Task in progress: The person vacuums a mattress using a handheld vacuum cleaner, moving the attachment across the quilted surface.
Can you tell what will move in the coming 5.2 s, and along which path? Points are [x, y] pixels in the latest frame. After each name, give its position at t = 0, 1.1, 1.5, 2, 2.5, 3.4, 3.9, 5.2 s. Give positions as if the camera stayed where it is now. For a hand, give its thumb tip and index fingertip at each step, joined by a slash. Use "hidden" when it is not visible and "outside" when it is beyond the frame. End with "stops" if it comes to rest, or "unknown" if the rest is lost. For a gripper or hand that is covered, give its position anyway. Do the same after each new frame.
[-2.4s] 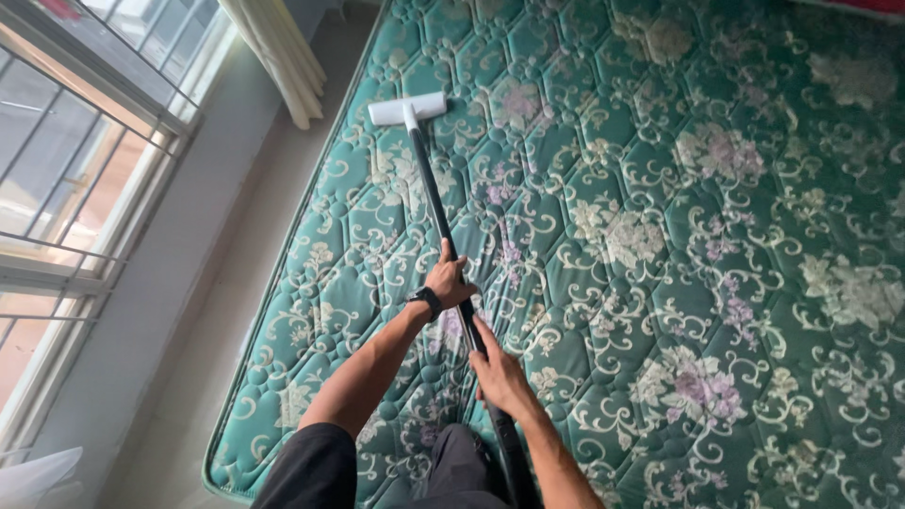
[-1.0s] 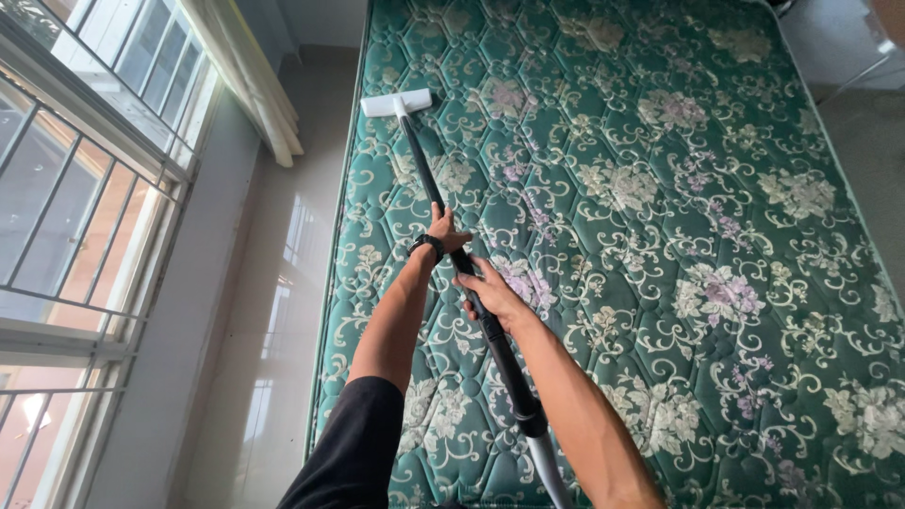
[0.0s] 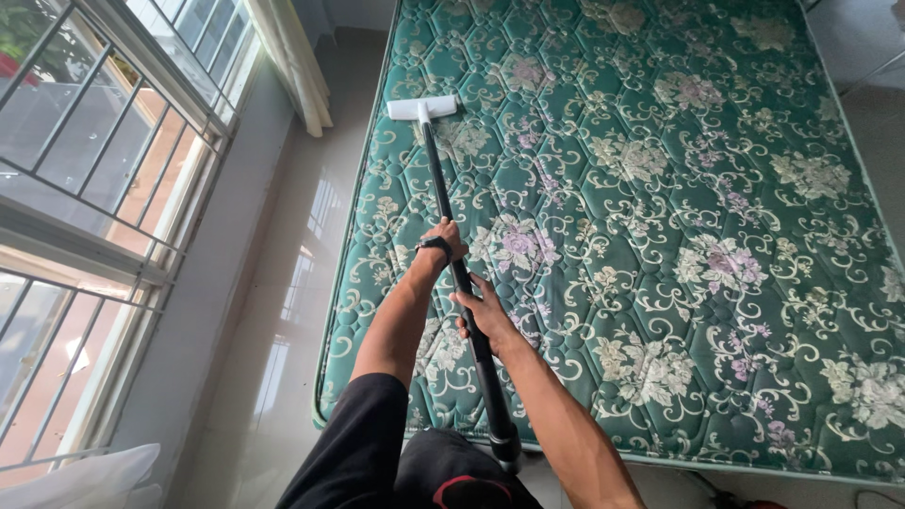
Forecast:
black vacuum wand with white nozzle: [458, 264] [478, 338] [458, 280] [442, 229] [451, 247] [491, 356] [487, 301] [496, 266]
left hand: [463, 248]/[453, 233] [482, 316]/[470, 291] [463, 261]/[450, 235] [449, 218]/[437, 198] [458, 227]/[447, 219] [495, 331]/[485, 334] [486, 284]/[480, 288] [492, 248]/[489, 245]
right hand: [459, 295]/[467, 275] [485, 384]/[488, 356] [460, 307]/[465, 287] [439, 250]/[448, 235] [444, 276]/[457, 254] [500, 434]/[515, 392] [490, 363]/[505, 330] [499, 317]/[514, 290]

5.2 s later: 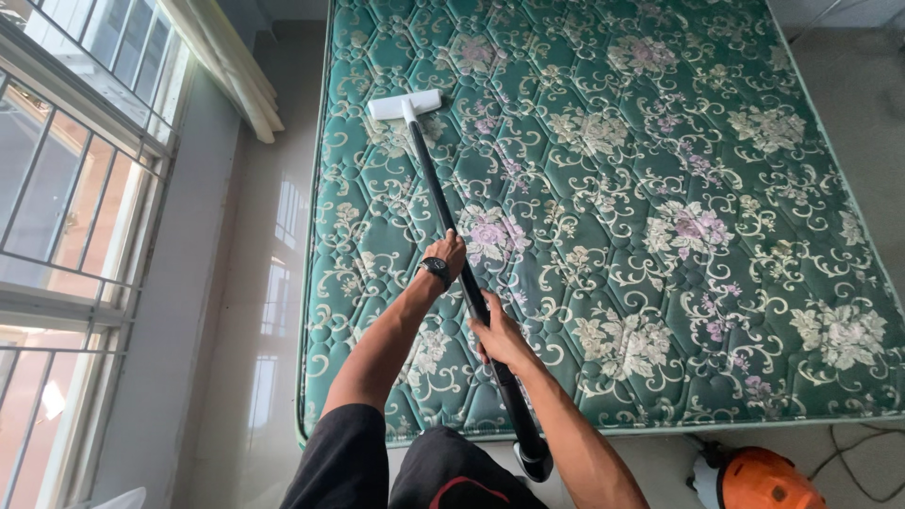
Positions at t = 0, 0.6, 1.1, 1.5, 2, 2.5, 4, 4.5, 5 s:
black vacuum wand with white nozzle: [462, 266] [505, 357] [511, 350] [500, 298] [491, 243] [499, 259] [552, 344] [549, 265] [553, 239]
left hand: [457, 246]/[454, 242] [494, 326]/[491, 320] [499, 324]/[495, 319] [492, 280]/[491, 274] [488, 227]/[488, 221] [493, 240]/[495, 236] [540, 317]/[540, 310] [540, 245]/[541, 235] [541, 223]/[542, 218]
right hand: [469, 321]/[482, 290] [524, 433]/[533, 393] [528, 426]/[537, 388] [512, 363]/[523, 331] [496, 294]/[508, 269] [502, 309]/[516, 284] [570, 415]/[579, 380] [563, 317]/[574, 290] [562, 285]/[574, 261]

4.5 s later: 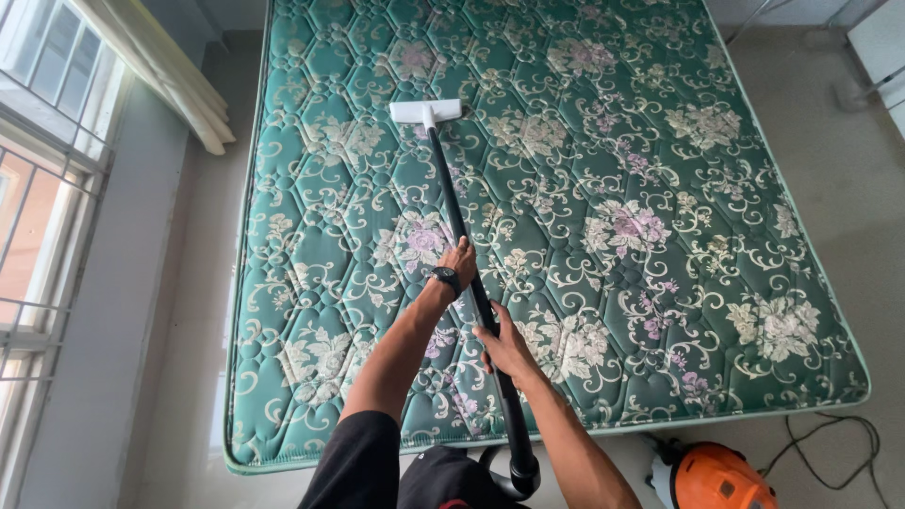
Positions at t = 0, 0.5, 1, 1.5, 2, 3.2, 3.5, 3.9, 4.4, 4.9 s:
black vacuum wand with white nozzle: [472, 276] [475, 249] [488, 267] [521, 327] [546, 367] [537, 259] [539, 254] [561, 279] [623, 335] [651, 356]
left hand: [470, 256]/[471, 245] [469, 234]/[471, 228] [482, 248]/[481, 240] [511, 301]/[510, 289] [531, 337]/[529, 324] [527, 249]/[526, 239] [529, 244]/[528, 233] [549, 263]/[547, 251] [599, 313]/[596, 297] [624, 332]/[619, 315]
right hand: [475, 330]/[491, 301] [475, 297]/[491, 271] [491, 318]/[506, 290] [533, 393]/[544, 357] [567, 449]/[575, 407] [552, 310]/[560, 285] [556, 305]/[565, 278] [583, 336]/[588, 307] [664, 412]/[664, 373] [697, 437]/[694, 396]

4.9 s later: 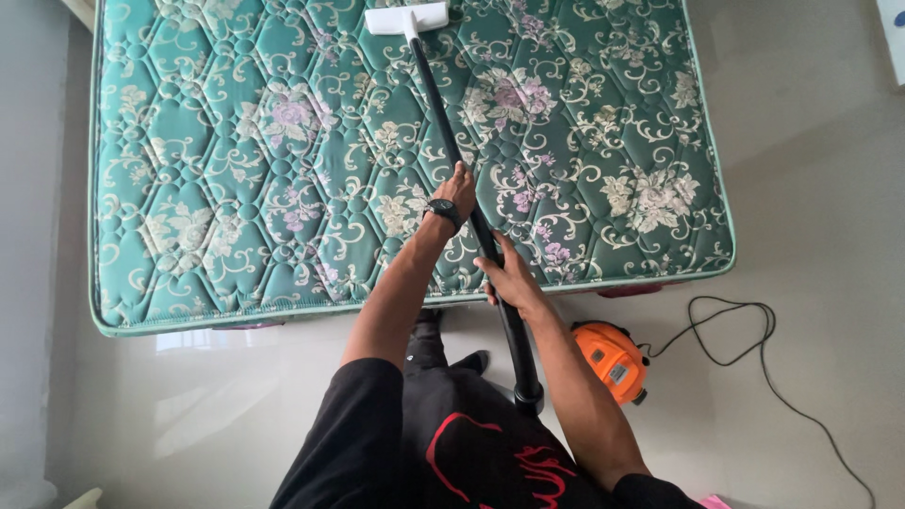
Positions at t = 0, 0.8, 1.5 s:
black vacuum wand with white nozzle: [472, 201] [453, 127] [449, 98]
left hand: [466, 187]/[467, 171] [451, 122]/[454, 110] [449, 92]/[451, 82]
right hand: [476, 261]/[492, 230] [452, 172]/[470, 149] [445, 136]/[462, 114]

